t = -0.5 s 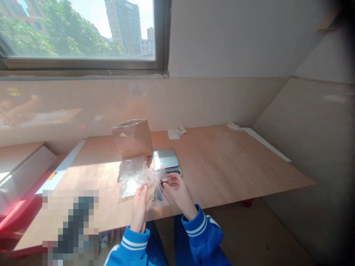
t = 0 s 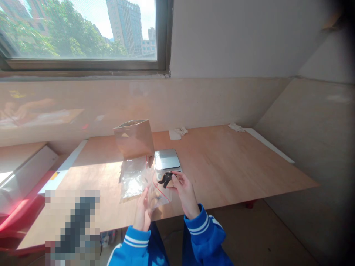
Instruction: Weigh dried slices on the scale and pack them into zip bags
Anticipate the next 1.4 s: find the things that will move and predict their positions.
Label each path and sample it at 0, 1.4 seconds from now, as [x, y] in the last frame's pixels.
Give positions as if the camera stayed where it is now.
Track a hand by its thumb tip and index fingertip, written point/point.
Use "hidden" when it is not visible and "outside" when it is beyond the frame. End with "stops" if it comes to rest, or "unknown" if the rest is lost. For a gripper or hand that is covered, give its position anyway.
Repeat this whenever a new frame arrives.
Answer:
clear zip bag with red seal: [155, 190] [138, 175]
dark dried slices: [166, 179] [165, 156]
left hand: [149, 189]/[153, 182] [132, 181]/[135, 172]
right hand: [173, 175]/[171, 173] [169, 154]/[169, 150]

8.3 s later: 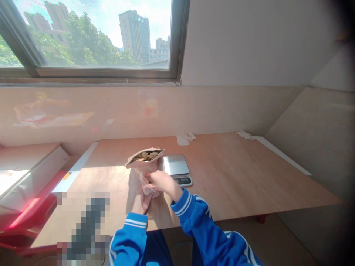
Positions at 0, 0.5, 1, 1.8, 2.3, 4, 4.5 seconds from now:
brown paper pouch: [145, 163] [145, 163] [145, 163] [143, 159] [145, 142] [145, 149] [145, 144]
clear zip bag with red seal: hidden [150, 184] [150, 181] [151, 182] hidden [167, 180] [161, 180]
small brown dried slice: hidden [153, 173] [155, 154] hidden hidden hidden hidden
right hand: [146, 187]/[149, 183] [154, 178]/[149, 174] [155, 157]/[151, 153] [155, 155]/[144, 150] [153, 148]/[153, 141] [169, 159]/[170, 159] [167, 159]/[168, 160]

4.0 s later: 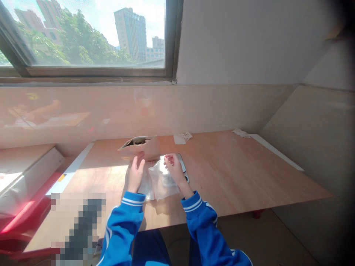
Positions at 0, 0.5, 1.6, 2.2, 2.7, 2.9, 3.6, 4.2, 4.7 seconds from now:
brown paper pouch: [140, 149] [141, 144] [140, 152] [139, 150] [139, 150] [140, 146] [139, 141] [139, 141] [142, 140]
clear zip bag with red seal: [163, 180] [157, 180] [144, 178] stops
left hand: [144, 160]/[143, 155] [141, 156]/[137, 147] unknown
right hand: [165, 158]/[166, 158] [163, 159]/[164, 159] [155, 155]/[156, 157] [151, 158]/[151, 158] unknown

